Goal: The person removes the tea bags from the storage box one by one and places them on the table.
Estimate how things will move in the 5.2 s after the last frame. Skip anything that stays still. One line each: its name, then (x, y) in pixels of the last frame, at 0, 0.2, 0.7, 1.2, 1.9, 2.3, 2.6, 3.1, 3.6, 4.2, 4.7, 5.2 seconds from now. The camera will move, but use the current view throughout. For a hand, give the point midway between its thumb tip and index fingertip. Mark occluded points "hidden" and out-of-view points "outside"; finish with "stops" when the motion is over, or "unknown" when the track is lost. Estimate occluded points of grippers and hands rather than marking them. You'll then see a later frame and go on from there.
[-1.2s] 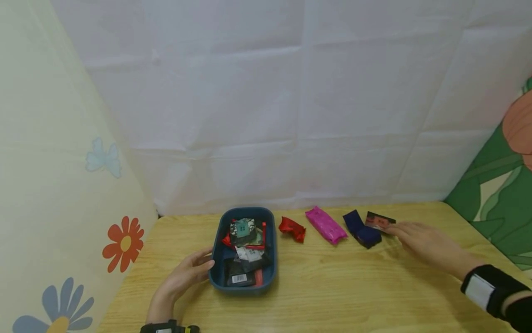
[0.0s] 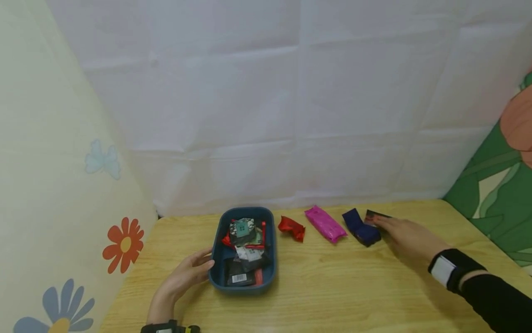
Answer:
black and red square tea bag: (377, 218) (377, 218) (377, 219) (388, 221) (399, 228) (395, 229) (402, 231) stops
right hand: (391, 229) (388, 227) (389, 228) (404, 228) (415, 239) (411, 234) (396, 224) (363, 206) (326, 208) (279, 229) (255, 260) (245, 277)

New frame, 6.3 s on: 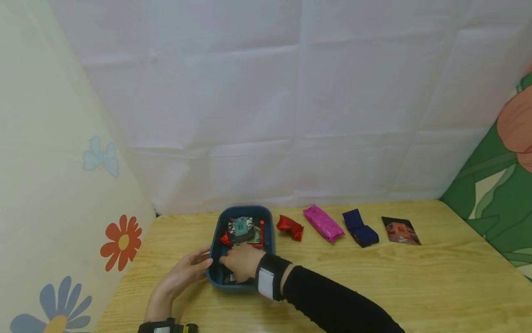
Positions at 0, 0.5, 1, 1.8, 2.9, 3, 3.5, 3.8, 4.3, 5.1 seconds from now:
black tea bag with barcode: (229, 274) (225, 271) (224, 267) (224, 261) (230, 261) (234, 261) (251, 261) (263, 260) (284, 265) (296, 263)
right hand: (240, 274) (236, 271) (231, 271) (225, 262) (231, 266) (235, 266) (254, 265) (266, 264) (285, 270) (300, 267)

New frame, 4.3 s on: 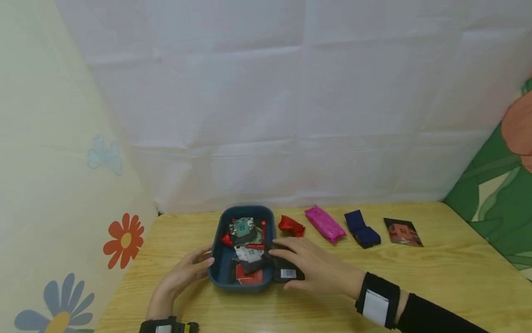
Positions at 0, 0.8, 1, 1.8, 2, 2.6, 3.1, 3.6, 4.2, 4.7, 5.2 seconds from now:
black tea bag with barcode: (285, 265) (297, 264) (294, 261) stops
right hand: (287, 270) (301, 268) (299, 265) (294, 263) (294, 264) (296, 265) (300, 258) (291, 245) (265, 231) (257, 229) (245, 228)

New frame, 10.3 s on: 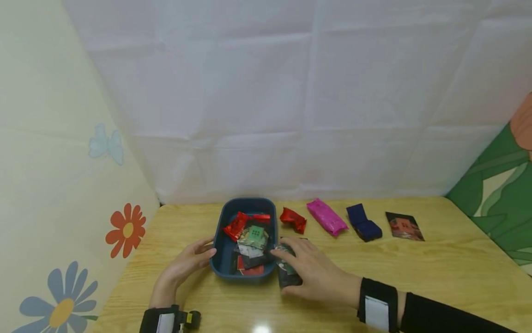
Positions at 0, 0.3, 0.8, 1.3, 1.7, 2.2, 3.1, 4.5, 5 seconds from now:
black and teal patterned tea bag: (288, 265) (294, 266) (312, 266) (325, 266) (329, 262) (329, 261) (329, 261) (337, 250) (337, 250)
right hand: (287, 271) (293, 270) (314, 269) (326, 269) (329, 265) (328, 263) (329, 264) (287, 250) (269, 239)

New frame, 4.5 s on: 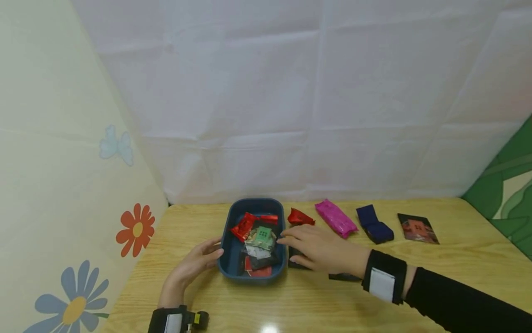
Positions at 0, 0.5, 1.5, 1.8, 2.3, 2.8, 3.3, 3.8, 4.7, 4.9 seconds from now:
black and green patterned tea bag: (262, 236) (262, 236) (254, 238) (254, 237) (253, 237) (252, 236) (250, 245) (266, 249) (317, 257) (329, 258)
right hand: (295, 252) (277, 240) (264, 238) (265, 237) (264, 238) (259, 237) (256, 249) (270, 251) (322, 258) (331, 261)

